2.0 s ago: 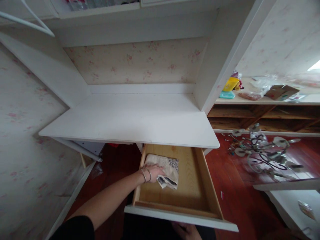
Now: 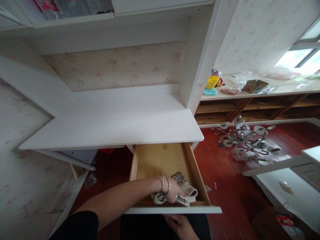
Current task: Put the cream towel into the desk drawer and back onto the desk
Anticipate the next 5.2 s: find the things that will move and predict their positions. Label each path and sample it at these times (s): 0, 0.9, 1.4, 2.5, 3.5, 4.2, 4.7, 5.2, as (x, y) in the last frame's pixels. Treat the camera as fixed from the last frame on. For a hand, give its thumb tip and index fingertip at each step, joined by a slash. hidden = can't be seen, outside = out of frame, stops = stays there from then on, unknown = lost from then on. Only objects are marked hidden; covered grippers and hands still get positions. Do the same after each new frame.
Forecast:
cream patterned towel: (179, 190) (139, 187) (144, 158) hidden (144, 158) (133, 186) (157, 195) (198, 196)
left hand: (171, 201)/(181, 204) (134, 186)/(136, 187) (145, 155)/(144, 158) unknown
right hand: (166, 216)/(162, 222) (165, 217)/(160, 218) (165, 217)/(161, 220) (166, 217)/(161, 222) (165, 217)/(161, 220) (165, 216)/(161, 219) (165, 217)/(160, 214) unknown

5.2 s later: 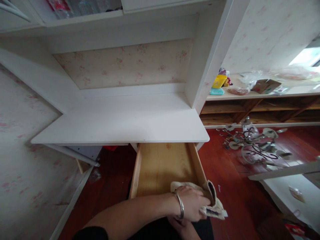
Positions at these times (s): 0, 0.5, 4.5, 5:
cream patterned towel: (202, 197) (213, 180) (141, 149) (146, 148)
left hand: (205, 216)/(202, 210) (211, 197)/(219, 195) (146, 148)/(144, 144) (147, 143)/(148, 142)

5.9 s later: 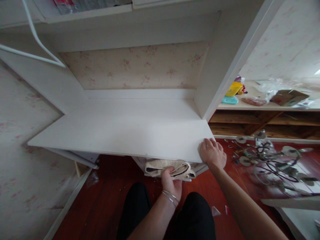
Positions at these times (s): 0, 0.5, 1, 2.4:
cream patterned towel: (169, 168) (193, 171) (177, 173) (150, 170)
left hand: (175, 167)/(175, 163) (198, 170)/(200, 167) (182, 171)/(184, 168) (141, 170)/(141, 160)

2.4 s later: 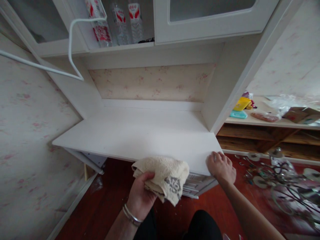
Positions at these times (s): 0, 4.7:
cream patterned towel: (162, 176) (156, 140)
wooden drawer with white front: (190, 176) (176, 174)
left hand: (153, 175)/(153, 166) (178, 190)/(180, 179)
right hand: (212, 155)/(213, 152) outside

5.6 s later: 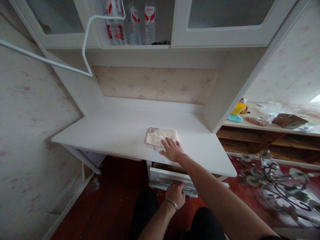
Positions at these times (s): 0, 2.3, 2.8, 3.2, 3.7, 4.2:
cream patterned towel: (162, 139) (169, 183) (171, 177) (176, 177) (194, 181) (198, 218)
wooden drawer with white front: (181, 176) (187, 212) stops
left hand: (182, 193)/(187, 187) (162, 239)/outside unknown
right hand: (161, 151)/(162, 140) (165, 190)/(157, 185) (167, 181)/(157, 171) (172, 182)/(163, 174) (199, 189)/(186, 179) (205, 234)/(191, 223)

